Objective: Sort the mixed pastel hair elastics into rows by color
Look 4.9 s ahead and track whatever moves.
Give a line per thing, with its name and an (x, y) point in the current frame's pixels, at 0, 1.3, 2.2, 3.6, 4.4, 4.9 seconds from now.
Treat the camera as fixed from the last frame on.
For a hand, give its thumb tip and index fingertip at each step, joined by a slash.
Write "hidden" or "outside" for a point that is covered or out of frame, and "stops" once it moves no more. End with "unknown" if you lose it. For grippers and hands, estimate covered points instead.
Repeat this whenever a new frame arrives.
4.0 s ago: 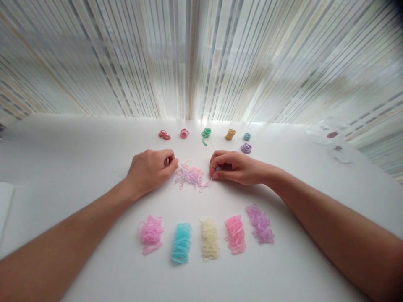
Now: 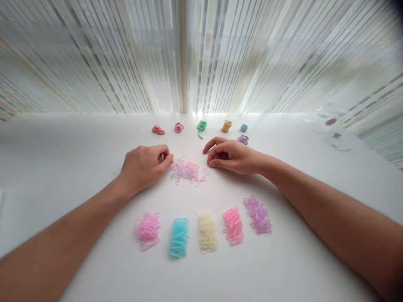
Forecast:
small pink hair elastic: (205, 167) (173, 191) (154, 215) (159, 210) (157, 210) (155, 215)
right hand: (209, 165)/(210, 167) (175, 191)/(179, 196) (162, 212)/(159, 217) (166, 203)/(167, 208) (169, 201)/(164, 208) (164, 210)/(162, 215)

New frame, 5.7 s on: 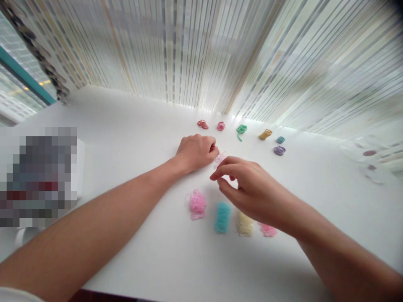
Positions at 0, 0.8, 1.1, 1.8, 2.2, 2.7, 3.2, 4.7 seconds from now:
small pink hair elastic: hidden (242, 173) (243, 174) (245, 174) (245, 173) (245, 172) (245, 173) (211, 182)
right hand: (222, 181)/(210, 182) (255, 169)/(253, 169) (251, 178)/(249, 177) (250, 172)/(250, 175) (253, 170)/(254, 175) (251, 174)/(251, 179) (251, 173)/(250, 180) (220, 183)/(219, 191)

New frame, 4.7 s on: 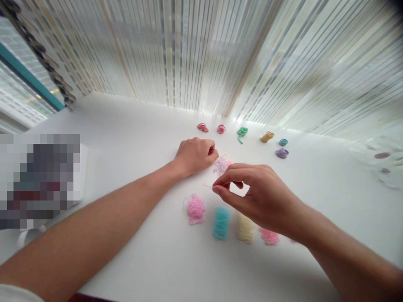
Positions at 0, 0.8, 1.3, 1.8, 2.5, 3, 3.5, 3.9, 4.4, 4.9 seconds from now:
small pink hair elastic: (208, 186) (198, 198) (197, 198) hidden hidden hidden hidden hidden hidden hidden
right hand: (217, 187)/(217, 196) (205, 198)/(205, 206) (205, 196)/(203, 204) (211, 195)/(210, 203) (257, 172)/(256, 174) (249, 174)/(246, 177) (249, 175)/(246, 179) (247, 177)/(247, 179) stops

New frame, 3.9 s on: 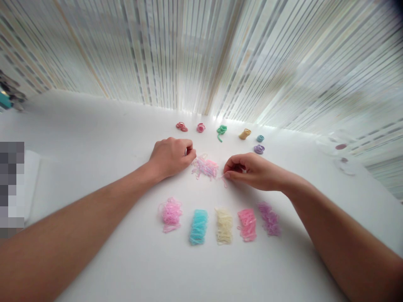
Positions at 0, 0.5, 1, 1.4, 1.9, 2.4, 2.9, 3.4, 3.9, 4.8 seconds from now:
right hand: (226, 177)/(227, 178) (226, 177)/(226, 178) (226, 178)/(226, 178) (226, 178)/(226, 178) (226, 177)/(226, 177) (225, 177)/(226, 178) (226, 178)/(229, 180) (217, 182)/(221, 188) (187, 199)/(185, 205) (189, 198)/(186, 205)

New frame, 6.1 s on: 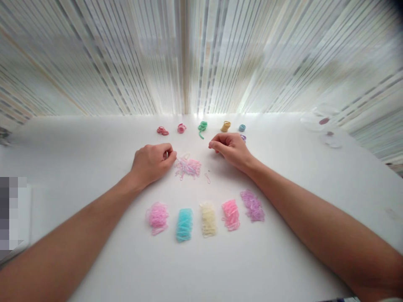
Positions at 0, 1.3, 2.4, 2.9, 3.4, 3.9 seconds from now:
right hand: (209, 144)/(214, 150) (211, 173)/(203, 174) (212, 178)/(211, 178) (210, 178)/(213, 178) (210, 174)/(213, 176) (210, 171)/(214, 172)

